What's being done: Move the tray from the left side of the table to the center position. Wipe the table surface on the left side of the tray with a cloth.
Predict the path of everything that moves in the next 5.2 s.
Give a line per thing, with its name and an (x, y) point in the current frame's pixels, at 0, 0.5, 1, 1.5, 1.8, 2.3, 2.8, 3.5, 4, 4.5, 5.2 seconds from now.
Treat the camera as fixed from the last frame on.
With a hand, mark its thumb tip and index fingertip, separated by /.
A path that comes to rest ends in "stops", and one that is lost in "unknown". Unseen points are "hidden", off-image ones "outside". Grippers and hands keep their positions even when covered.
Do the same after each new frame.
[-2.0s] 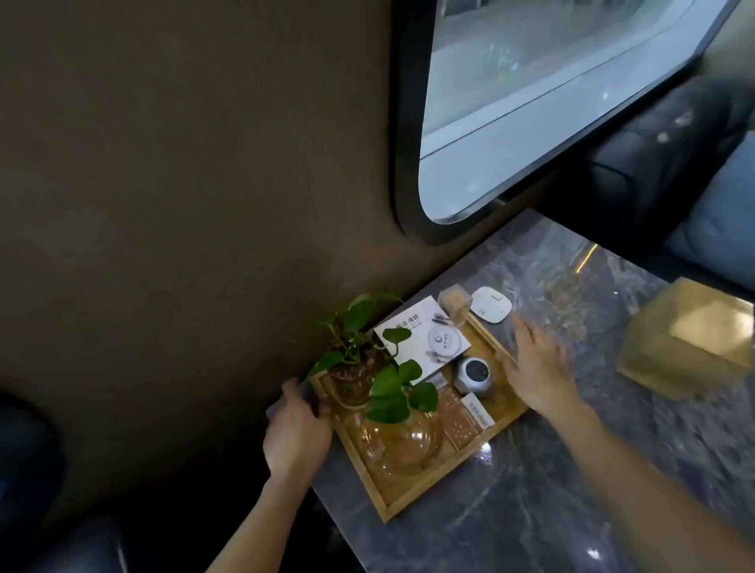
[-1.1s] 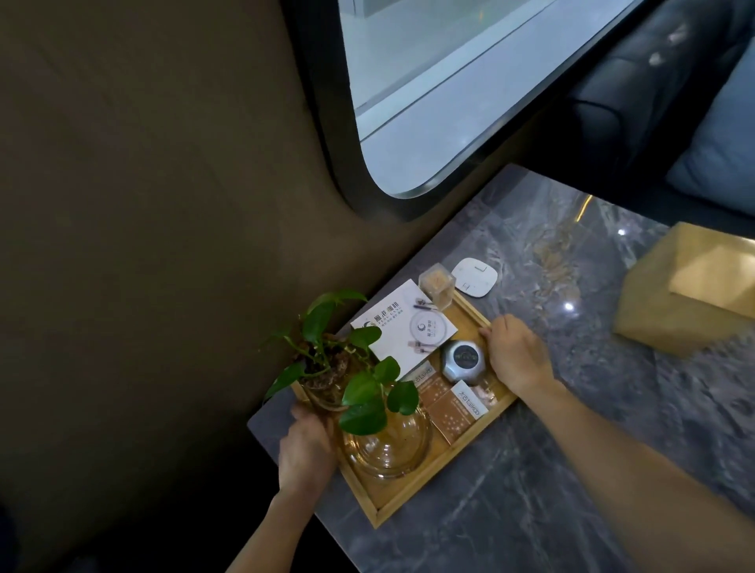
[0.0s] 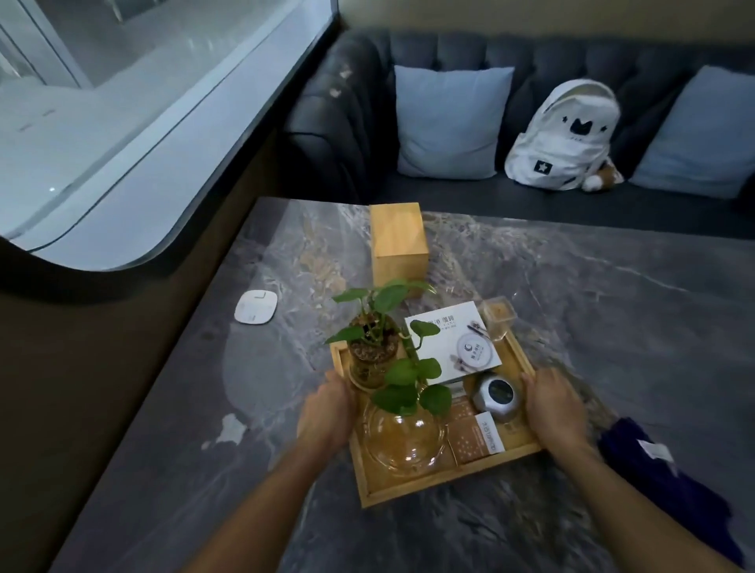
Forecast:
purple cloth: (670, 490) (670, 490) (666, 503) (653, 491) (630, 460) (473, 336) (226, 369) (275, 362) (253, 388) (183, 570) (213, 410)
left hand: (343, 384)/(339, 384) (354, 386)/(344, 387) (358, 413)/(354, 407) (353, 460)/(339, 428) (354, 461)/(338, 427) (221, 491)/(180, 475) (180, 507)/(154, 503) (176, 511)/(168, 509) (116, 528)/(96, 499) (113, 527)/(93, 495) (110, 531)/(94, 499)
right hand: (526, 372)/(531, 380) (532, 375)/(545, 383) (605, 429)/(630, 430) (608, 472)/(642, 442) (608, 433)/(633, 416) (461, 328)/(482, 286) (239, 377)/(225, 329) (255, 384)/(250, 337) (239, 385)/(243, 360) outside (193, 417)/(192, 381)

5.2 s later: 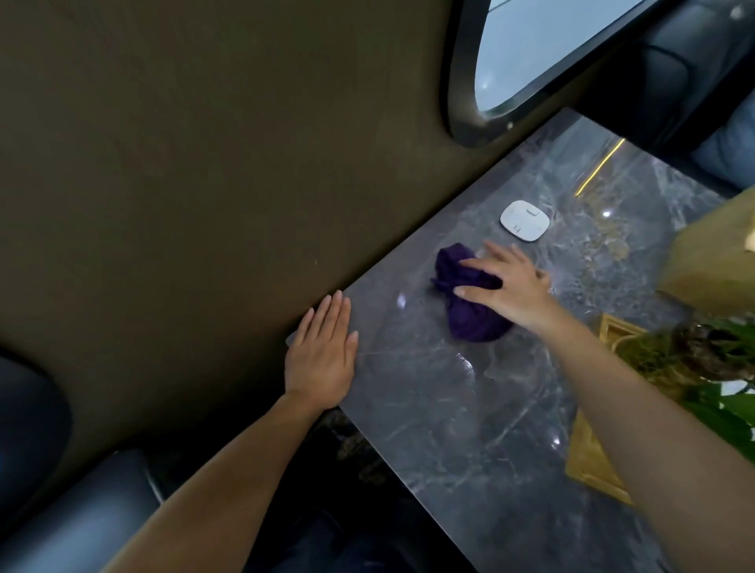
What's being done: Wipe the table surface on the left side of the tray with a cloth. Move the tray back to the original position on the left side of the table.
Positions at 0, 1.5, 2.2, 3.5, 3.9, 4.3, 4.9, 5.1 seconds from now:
wooden tray with plant and items: (672, 425) (672, 425) (672, 425) (680, 447) (668, 440) (566, 396) (460, 373) (461, 373)
purple cloth: (474, 294) (485, 533) outside outside outside outside hidden hidden
left hand: (354, 330)/(342, 297) (358, 329)/(345, 296) (571, 429)/(547, 373) (614, 395)/(580, 384) (591, 387)/(566, 378) (477, 383)/(462, 367) (387, 415)/(380, 427) (390, 415)/(382, 428)
right hand: (454, 288)/(459, 255) (458, 513)/(445, 472) outside outside outside (702, 395)/(705, 407) (543, 307)/(550, 306) (536, 299)/(547, 306)

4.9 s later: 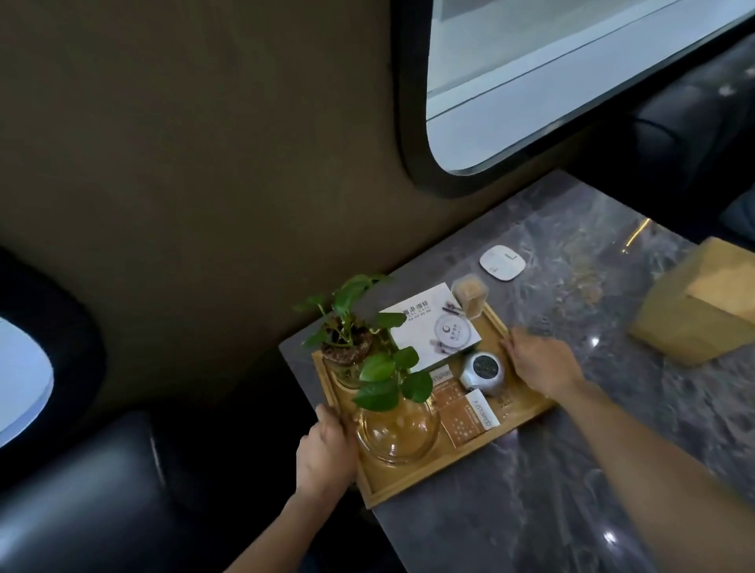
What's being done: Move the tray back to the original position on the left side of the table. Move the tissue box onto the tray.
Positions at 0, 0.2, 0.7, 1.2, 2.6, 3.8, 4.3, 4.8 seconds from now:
wooden tray with plant and items: (427, 392) (427, 391) (427, 385) (402, 364) (390, 339) (456, 284) stops
wooden tissue box: (701, 300) (701, 300) (701, 300) (701, 300) (701, 300) (699, 298) (652, 318) (615, 315)
left hand: (345, 412)/(338, 421) (349, 413)/(340, 423) (410, 483)/(326, 399) (403, 456)/(317, 384) (418, 393)/(389, 382) (726, 270)/(704, 283) (697, 279)/(664, 309) (606, 273)/(615, 292)
right hand: (503, 336)/(514, 338) (497, 329)/(511, 337) (518, 421)/(517, 343) (494, 396)/(491, 315) (529, 341)/(536, 303) (718, 283)/(745, 285) (612, 310)/(650, 301) (673, 290)/(690, 293)

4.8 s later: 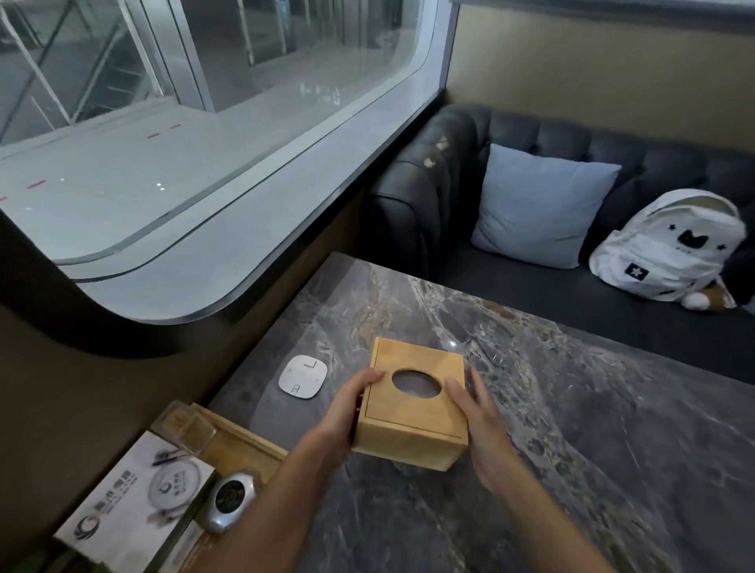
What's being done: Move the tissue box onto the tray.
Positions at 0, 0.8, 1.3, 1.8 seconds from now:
wooden tissue box: (413, 399) (309, 396) (300, 393) (257, 379)
left hand: (384, 371)/(400, 386) (276, 357)/(287, 355) (335, 423)/(282, 393) (283, 390)/(232, 355)
right hand: (436, 375)/(456, 357) (315, 382)/(357, 361) (333, 379)/(344, 357) (276, 368)/(289, 355)

